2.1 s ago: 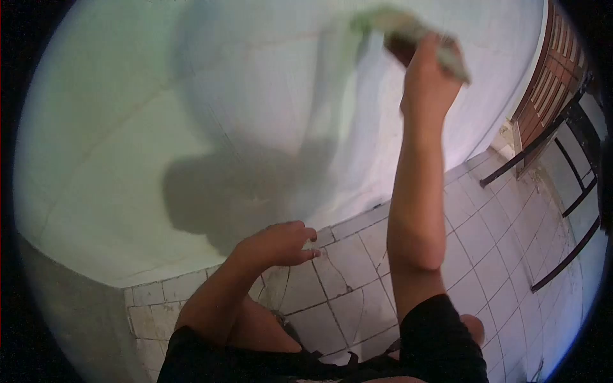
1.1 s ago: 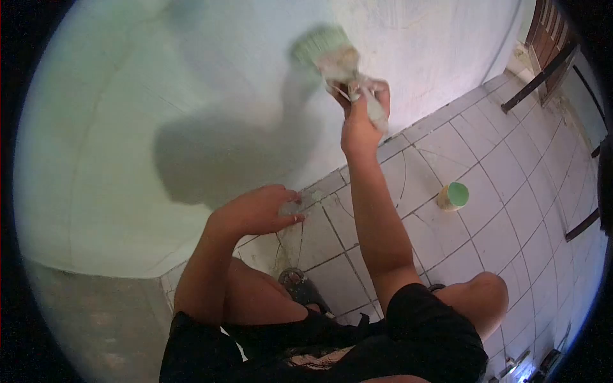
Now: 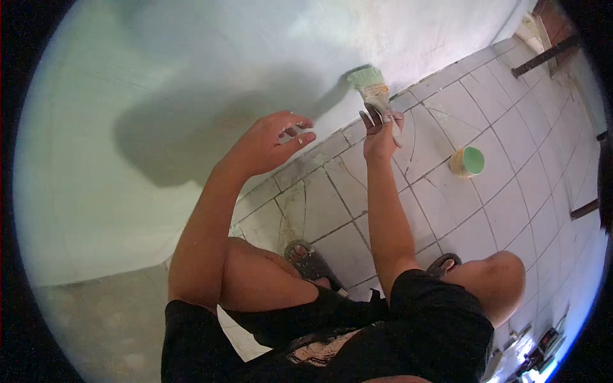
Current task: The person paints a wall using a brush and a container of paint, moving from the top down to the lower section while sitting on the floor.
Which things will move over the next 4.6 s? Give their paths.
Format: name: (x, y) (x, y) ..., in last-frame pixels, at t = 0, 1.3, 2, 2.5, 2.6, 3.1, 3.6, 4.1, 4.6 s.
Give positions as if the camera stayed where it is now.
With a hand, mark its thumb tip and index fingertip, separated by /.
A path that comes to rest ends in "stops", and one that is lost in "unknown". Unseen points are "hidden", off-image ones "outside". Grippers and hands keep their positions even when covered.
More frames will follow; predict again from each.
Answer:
wide paintbrush: (376, 97) (368, 132) (361, 115) (372, 129) (367, 126) (362, 113) (371, 93) (366, 127) (359, 111)
left hand: (311, 137)/(307, 127) (317, 159)/(309, 148) (316, 162)/(310, 152) (319, 161)/(313, 153) (318, 163)/(313, 155) (318, 156)/(311, 151) (312, 154)/(306, 151) (313, 158)/(306, 152) (316, 156)/(309, 151)
right hand: (381, 112)/(386, 111) (371, 136)/(374, 133) (362, 113)/(364, 114) (372, 134)/(376, 131) (369, 130)/(372, 128) (370, 124)/(374, 122) (372, 102)/(377, 99) (367, 128)/(370, 126) (366, 121)/(369, 119)

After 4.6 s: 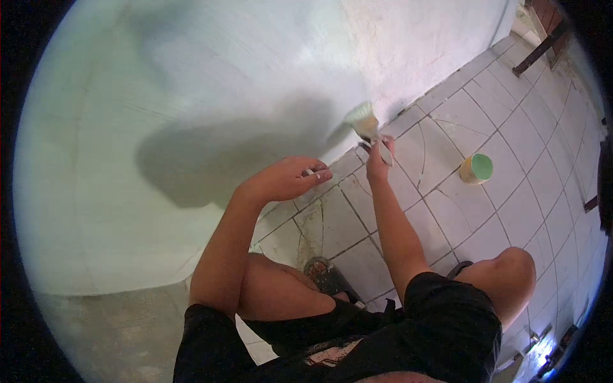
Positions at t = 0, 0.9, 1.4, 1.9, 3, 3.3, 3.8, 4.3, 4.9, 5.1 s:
wide paintbrush: (368, 129) (363, 123) (342, 56) outside (359, 128) (369, 168) (375, 140) (380, 138) (365, 126) (370, 96)
left hand: (328, 174)/(322, 170) (327, 178)/(317, 174) (326, 184)/(320, 177) (334, 183)/(327, 177) (335, 195)/(325, 185) (345, 192)/(333, 186) (342, 181)/(331, 177) (340, 184)/(332, 177) (339, 191)/(332, 181) (343, 185)/(333, 178)
right hand: (375, 138)/(377, 136) (370, 134)/(373, 132) (350, 50)/(351, 52) outside (364, 141)/(368, 138) (373, 174)/(376, 171) (378, 148)/(379, 147) (380, 140)/(385, 139) (366, 125)/(367, 126) (383, 108)/(385, 107)

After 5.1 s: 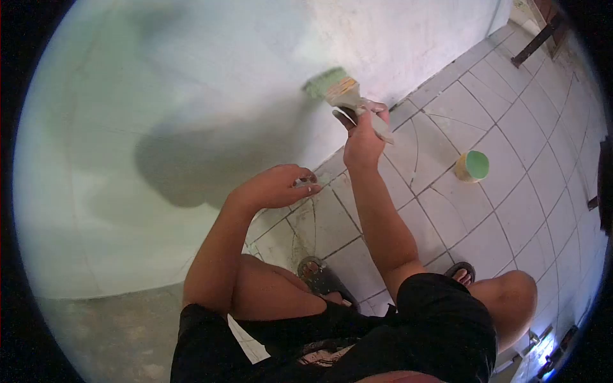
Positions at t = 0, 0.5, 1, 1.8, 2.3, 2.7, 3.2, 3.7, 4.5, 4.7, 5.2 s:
wide paintbrush: (347, 96) (498, 76) (528, 103) (538, 128) (524, 157) (530, 162) (564, 160) (546, 142) (528, 136) stops
small green and yellow paint cup: (472, 167) (472, 167) (472, 167) (473, 167) (473, 167) (477, 163) (501, 148) (514, 142) stops
left hand: (319, 192)/(312, 183) (366, 186)/(355, 172) (492, 191)/(477, 191) (477, 173)/(458, 167) (474, 179)/(457, 167) (472, 172)/(463, 163) (494, 155)/(487, 147) (509, 149)/(499, 143) (507, 129)/(500, 134) (506, 129)/(501, 137) (506, 130)/(503, 141)
right hand: (361, 109)/(363, 107) (515, 88)/(513, 86) (550, 103)/(537, 98) (553, 129)/(546, 125) (543, 156)/(537, 153) (548, 161)/(542, 157) (574, 165)/(570, 160) (555, 146)/(552, 141) (535, 135)/(530, 129) (536, 137)/(532, 132) (528, 134)/(527, 131)

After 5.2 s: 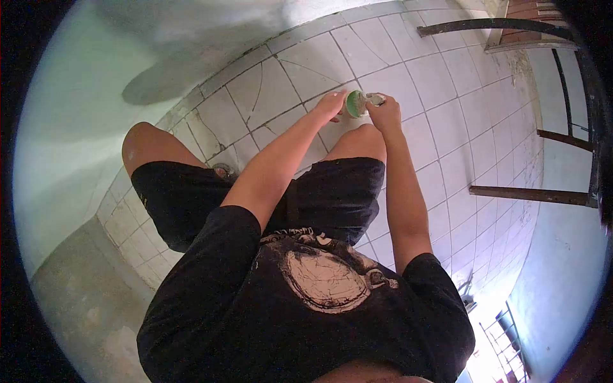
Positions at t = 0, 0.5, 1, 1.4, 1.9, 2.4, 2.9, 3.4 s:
left hand: (346, 91)/(346, 99) (344, 91)/(345, 99) (343, 92)/(343, 100) (338, 95)/(338, 105) (329, 99)/(332, 109) (329, 98)/(332, 108) (340, 100)/(340, 109) (328, 104)/(331, 115)
right hand: (366, 100)/(370, 97) (365, 102)/(369, 97) (365, 104)/(369, 98) (361, 105)/(365, 99) (373, 110)/(377, 105) (376, 116)/(378, 108) (365, 109)/(368, 101) (366, 106)/(368, 99)

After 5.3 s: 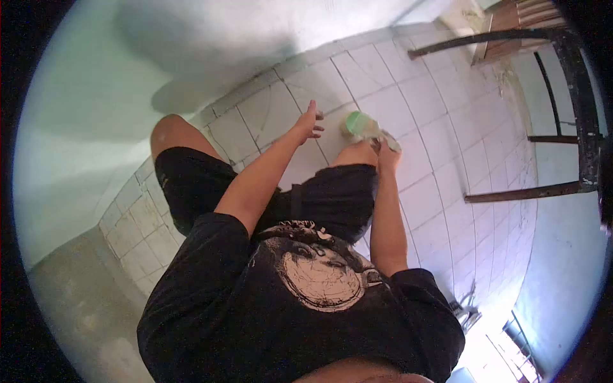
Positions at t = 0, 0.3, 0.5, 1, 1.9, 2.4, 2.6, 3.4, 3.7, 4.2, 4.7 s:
wide paintbrush: (375, 133) (380, 141) (379, 133) (308, 95) (258, 55) (213, 55) (208, 57) outside (141, 7) (149, 13) (117, 1)
left hand: (313, 101)/(321, 113) (265, 84)/(286, 94) (216, 84)/(239, 85) (143, 107)/(167, 95) (118, 110)/(144, 78) (150, 99)/(153, 84) (149, 98)/(151, 85) (132, 103)/(149, 88) (133, 104)/(150, 90) (134, 103)/(154, 88) (142, 97)/(164, 85)
right hand: (379, 140)/(381, 135) (385, 150)/(388, 142) (389, 144)/(382, 136) (338, 105)/(329, 99) (282, 75)/(272, 67) (240, 69)/(231, 60) (234, 69)/(226, 60) (128, 4)/outside (145, 20)/(154, 11) (153, 26)/(160, 21) outside

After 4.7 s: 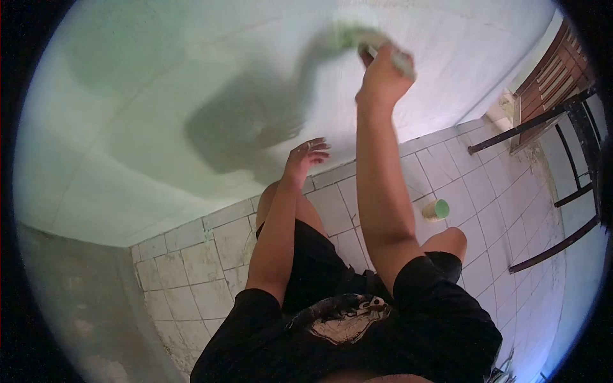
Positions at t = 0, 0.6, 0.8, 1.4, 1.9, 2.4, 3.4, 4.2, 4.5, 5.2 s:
wide paintbrush: (374, 46) (364, 138) (366, 106) (361, 147) (373, 110) (359, 132) (369, 32) (356, 140) (351, 164) (356, 169)
left hand: (307, 143)/(322, 141) (309, 147)/(324, 148) (312, 146)/(328, 147) (319, 148)/(333, 152) (313, 149)/(330, 152) (302, 151)/(321, 155) (315, 149)/(332, 154) (295, 147)/(316, 152) (303, 152)/(322, 166) (311, 163)/(332, 177)
right hand: (385, 49)/(386, 48) (367, 143)/(369, 139) (370, 107)/(372, 105) (363, 149)/(367, 147) (376, 124)/(379, 123) (363, 133)/(366, 134) (380, 48)/(386, 54) (361, 146)/(364, 146) (353, 166)/(356, 166) (355, 171)/(356, 171)

